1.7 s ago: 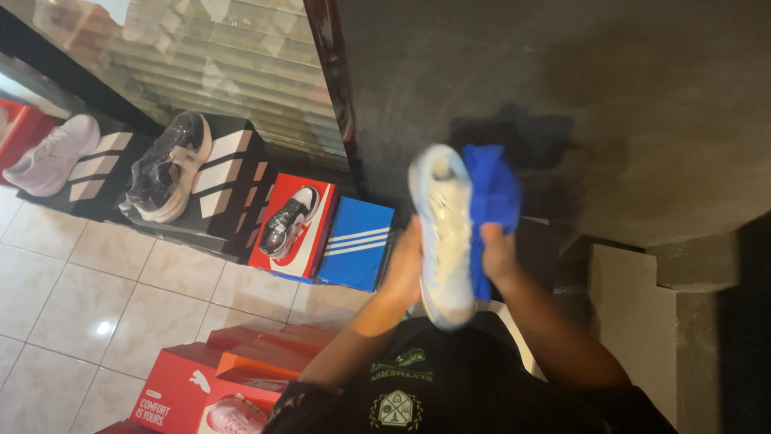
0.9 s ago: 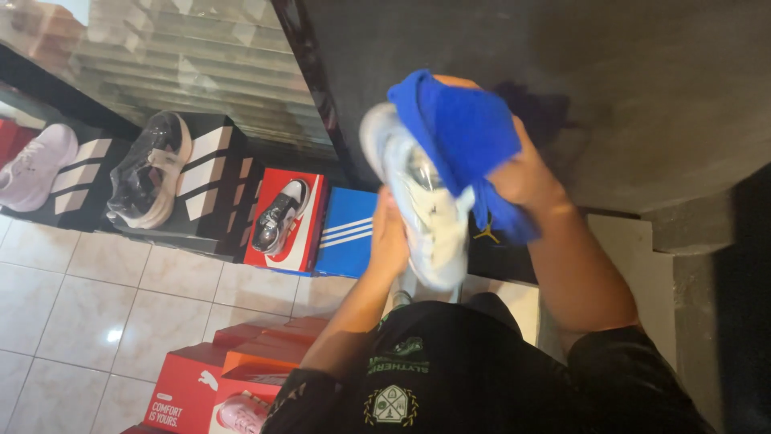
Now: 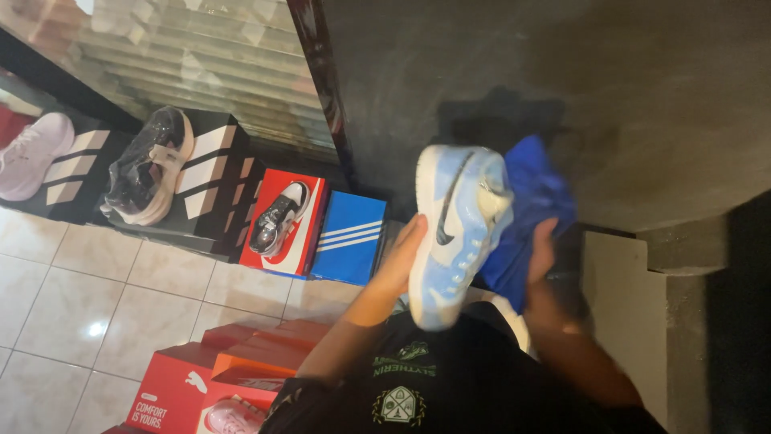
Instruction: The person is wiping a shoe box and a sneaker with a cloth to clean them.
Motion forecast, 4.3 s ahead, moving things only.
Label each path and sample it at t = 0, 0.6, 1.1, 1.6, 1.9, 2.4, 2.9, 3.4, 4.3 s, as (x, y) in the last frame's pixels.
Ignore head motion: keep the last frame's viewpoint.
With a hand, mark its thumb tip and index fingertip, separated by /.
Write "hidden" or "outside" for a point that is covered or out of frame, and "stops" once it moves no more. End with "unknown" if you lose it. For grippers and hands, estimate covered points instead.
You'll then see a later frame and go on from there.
light blue and white sneaker: (455, 231) (451, 255) (448, 251) (462, 244) (449, 220) (447, 190) (460, 222) (427, 204) (404, 191)
blue cloth: (530, 211) (464, 176) (458, 167) (477, 164) (535, 175) (473, 219) (534, 176) (467, 206) (467, 235)
left hand: (428, 219)/(441, 206) (447, 232)/(438, 213) (446, 234)/(430, 209) (442, 243)/(428, 204) (423, 218)/(422, 189) (438, 224)/(418, 185) (435, 222)/(429, 191) (425, 224)/(404, 194) (391, 208)/(372, 185)
right hand: (556, 211)/(518, 179) (464, 213)/(465, 158) (448, 209)/(475, 151) (492, 199)/(522, 151) (525, 174)/(497, 162) (449, 244)/(491, 194) (534, 186)/(506, 161) (442, 234)/(474, 184) (439, 257)/(449, 235)

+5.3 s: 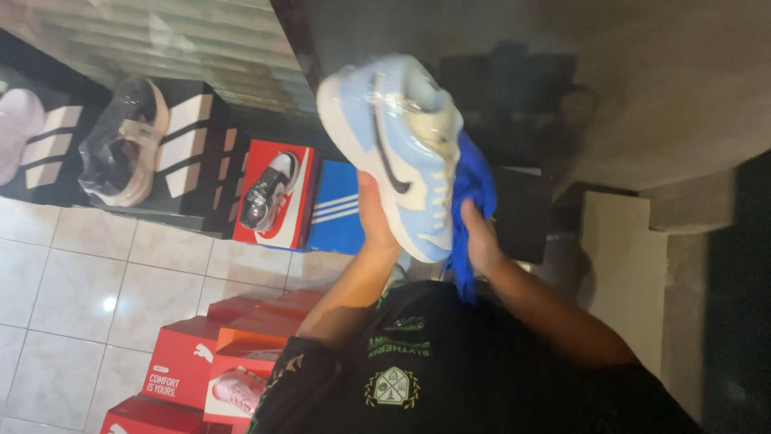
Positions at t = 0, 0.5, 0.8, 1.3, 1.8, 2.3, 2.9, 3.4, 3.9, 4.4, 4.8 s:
light blue and white sneaker: (398, 157) (452, 185) (439, 172) (403, 187) (417, 218) (428, 242) (439, 171) (441, 184) (480, 189) (458, 201) (453, 199)
blue cloth: (472, 199) (508, 228) (491, 212) (433, 194) (418, 142) (426, 157) (398, 244) (421, 249) (559, 278) (511, 299) (519, 287)
left hand: (362, 165)/(402, 135) (379, 199)/(375, 141) (452, 220)/(392, 155) (389, 196)/(371, 171) (391, 193)/(399, 184) (407, 191)/(426, 193) (420, 197)/(444, 215) (408, 193)/(411, 191) (478, 209)/(469, 148) (460, 219)/(463, 176) (444, 200)/(437, 161)
right hand: (453, 200)/(454, 185) (491, 194)/(405, 183) (482, 174)/(443, 164) (439, 200)/(443, 159) (414, 183)/(426, 106) (412, 188)/(410, 150) (402, 294)/(369, 249) (442, 298)/(405, 254) (570, 243)/(579, 242) (517, 275)/(508, 277) (511, 264)/(512, 270)

